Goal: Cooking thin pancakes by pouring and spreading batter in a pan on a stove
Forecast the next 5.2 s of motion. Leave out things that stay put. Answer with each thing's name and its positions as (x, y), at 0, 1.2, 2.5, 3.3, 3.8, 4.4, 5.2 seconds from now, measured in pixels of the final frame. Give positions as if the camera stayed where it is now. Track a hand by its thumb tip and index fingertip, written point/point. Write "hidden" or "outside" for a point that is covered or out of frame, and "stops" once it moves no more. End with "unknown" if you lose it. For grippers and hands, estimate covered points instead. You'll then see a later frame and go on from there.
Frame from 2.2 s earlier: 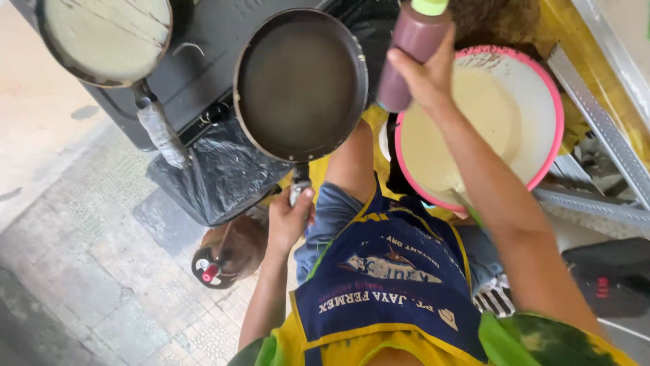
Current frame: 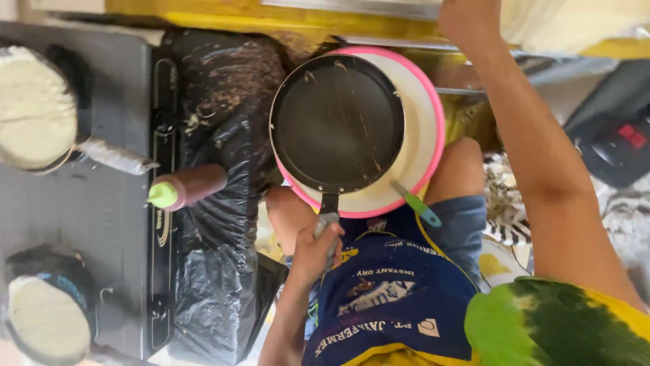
black frying pan with wrapped handle: (337, 124) (556, 249) (305, 202) (314, 182) (298, 171) (349, 185) (383, 181)
ladle with green handle: (411, 199) (411, 199) (408, 176) (375, 178) (348, 162) (379, 163) (420, 146)
left hand: (338, 225)/(342, 235) (489, 282)/(463, 277) (318, 262)/(316, 273) (310, 230)/(308, 246) (314, 235)/(330, 241) (337, 223)/(344, 234) (365, 251)/(365, 257)

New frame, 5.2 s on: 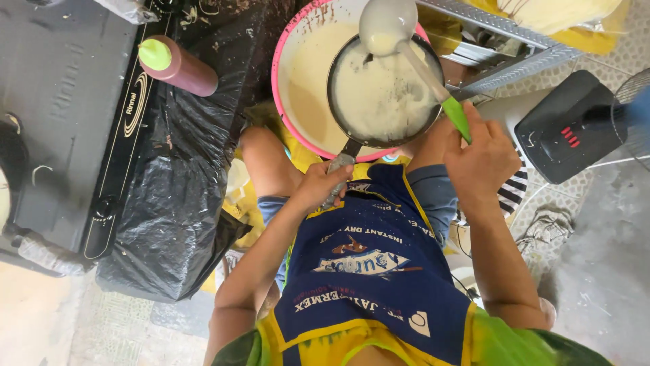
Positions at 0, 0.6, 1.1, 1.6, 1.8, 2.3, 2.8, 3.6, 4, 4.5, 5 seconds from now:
black frying pan with wrapped handle: (386, 89) (378, 91) (338, 86) (354, 98) (353, 93) (335, 82) outside outside stops
black frying pan with wrapped handle: (127, 10) (127, 10) (127, 10) (127, 10) (127, 10) (127, 10) outside outside outside outside (59, 162)
ladle with green handle: (421, 69) (408, 77) (415, 105) (386, 147) (379, 148) (399, 151) stops
left hand: (352, 166)/(348, 178) (347, 164)/(345, 177) (311, 160)/(291, 166) (294, 161)/(293, 160) (295, 158)/(293, 162) (315, 153)/(304, 157) (181, 74)/(204, 97) (57, 59)/(85, 96) (241, 140)/(241, 162) (372, 94)/(352, 64) (199, 232)/(190, 239)
right hand: (458, 131)/(463, 105) (443, 129)/(450, 108) (447, 139)/(448, 125) (391, 162)/(395, 150) (374, 158)/(385, 150) outside unknown

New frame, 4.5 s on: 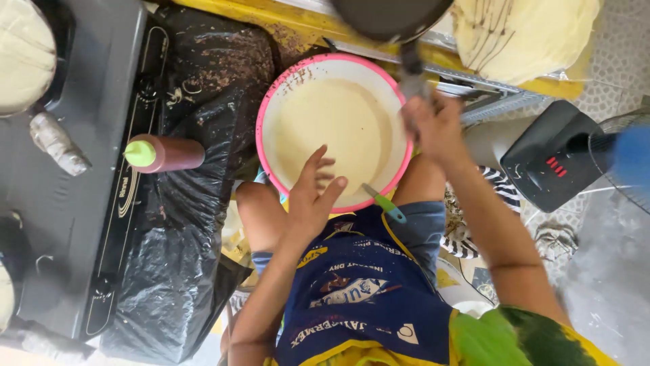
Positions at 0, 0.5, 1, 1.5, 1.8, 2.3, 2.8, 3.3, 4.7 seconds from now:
black frying pan with wrapped handle: (391, 12) (32, 276) (245, 213) (309, 200) (266, 200) (75, 261) (306, 167) (319, 170) (263, 159)
chocolate squeeze bottle with green cap: (166, 154) (170, 155) (326, 194) (395, 192) (370, 181) (163, 148) (157, 158) stops
ladle with green handle: (382, 201) (382, 201) (382, 201) (382, 201) (382, 201) (382, 201) (382, 201) (378, 197) (342, 131)
left hand: (340, 181)/(321, 150) (188, 314)/(181, 321) (272, 267)/(272, 285) (316, 250)/(313, 264) (280, 257)/(282, 272) (181, 327)/(198, 338) (298, 270)/(295, 285) (306, 239)/(297, 256) (268, 203)/(280, 217)
right hand: (414, 98)/(403, 100) (172, 193)/(167, 131) (297, 216)/(316, 175) (373, 215)/(394, 189) (347, 189)/(359, 160) (158, 161)/(153, 132) (491, 154)/(494, 160) (389, 197)/(403, 175) (410, 173)/(395, 151)

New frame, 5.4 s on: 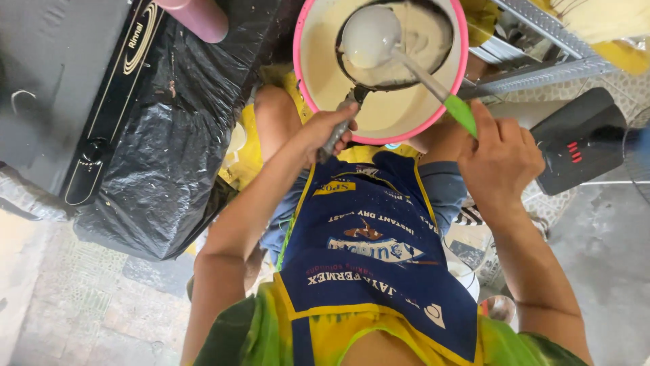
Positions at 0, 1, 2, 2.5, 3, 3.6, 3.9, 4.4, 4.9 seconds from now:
black frying pan with wrapped handle: (396, 43) (430, 74) (428, 78) (387, 76) (395, 64) (331, 76) (102, 38) outside outside
black frying pan with wrapped handle: (28, 197) (28, 197) (28, 197) (28, 197) (28, 197) outside outside outside outside
ladle with green handle: (411, 69) (496, 68) (461, 61) (424, 118) (406, 135) (414, 138) (418, 140) (425, 143) (425, 143)
thin pancake with chocolate stripes: outside outside outside outside outside outside (41, 91) outside (605, 4)
thin pancake with chocolate stripes: hidden hidden hidden hidden hidden (332, 75) (103, 38) outside outside
left hand: (357, 109)/(355, 129) (377, 155)/(367, 162) (373, 157)/(363, 164) (314, 137)/(301, 125) (322, 133)/(307, 122) (284, 157)/(287, 150) (159, 189)/(171, 194) (3, 179)/(40, 173) (141, 153)/(130, 201)
right hand: (485, 135)/(478, 103) (527, 158)/(540, 122) (509, 137)/(516, 107) (446, 145)/(446, 136) (416, 153)/(418, 135) (27, 207)/(55, 192) outside (374, 107)/(327, 80) (592, 67)/outside

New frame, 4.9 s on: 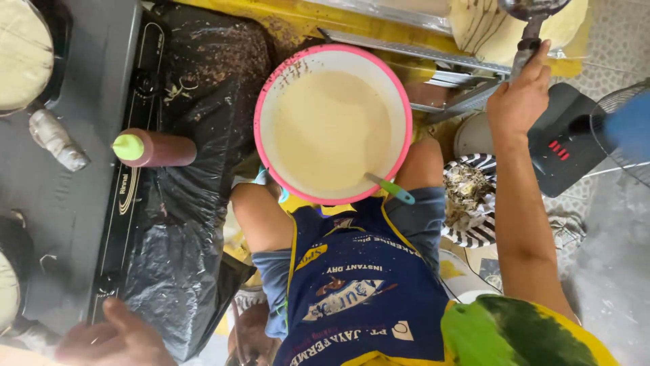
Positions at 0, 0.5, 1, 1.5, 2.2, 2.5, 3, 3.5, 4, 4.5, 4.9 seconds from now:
black frying pan with wrapped handle: (533, 6) (519, 10) outside (119, 264) (297, 198) (271, 197) (15, 309) (240, 200) (311, 181) (281, 174) (286, 154)
chocolate squeeze bottle with green cap: (155, 148) (155, 148) (155, 148) (216, 136) (396, 175) (392, 162) (152, 150) stops
ladle with green handle: (388, 187) (388, 187) (388, 187) (388, 187) (388, 187) (388, 187) (388, 187) (388, 187) (388, 187) (380, 151) (388, 155)
left hand: (107, 300)/(110, 338) (204, 232)/(182, 233) (222, 282)/(206, 274) (227, 296)/(234, 311) (323, 243)/(319, 256) (303, 247)/(303, 261) (188, 330)/(200, 330) (278, 284)/(276, 282) (309, 249)/(301, 262) (286, 229)/(270, 239) (282, 199)/(261, 212)
right hand: (510, 85)/(548, 44) (498, 57)/(529, 13) (205, 228)/(215, 238) (196, 118)/(202, 105) (370, 199)/(391, 169) (357, 175)/(378, 136) (146, 176)/(139, 131) (369, 124)/(373, 122) (455, 174)/(458, 168) (415, 159)/(416, 159) (451, 165)/(444, 142)

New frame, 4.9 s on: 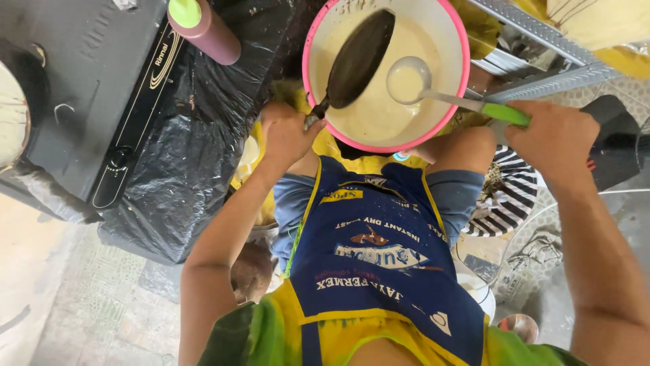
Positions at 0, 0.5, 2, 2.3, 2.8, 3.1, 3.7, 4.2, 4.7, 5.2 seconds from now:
black frying pan with wrapped handle: (361, 59) (338, 39) (428, 74) (436, 76) (409, 66) (409, 60) (390, 75) (350, 57) outside outside
ladle with green handle: (452, 100) (419, 40) (465, 80) (483, 66) (490, 73) (435, 120) (407, 140) (411, 142) (414, 144) (418, 146)
thin pancake with chocolate stripes: hidden hidden hidden hidden hidden hidden hidden (358, 57) outside outside
left hand: (325, 121)/(299, 130) (319, 99)/(318, 124) (379, 155)/(363, 163) (383, 159)/(369, 166) (365, 144)/(353, 154) (334, 136)/(316, 139) (322, 133)/(320, 132) (319, 130)/(315, 137) (242, 36)/(252, 55) outside
right hand: (514, 124)/(512, 101) (485, 101)/(480, 70) (513, 149)/(522, 122) (519, 143)/(532, 114) (514, 142)/(531, 116) (463, 150)/(460, 139) (422, 152)/(419, 143) (183, 82)/(190, 55) unknown

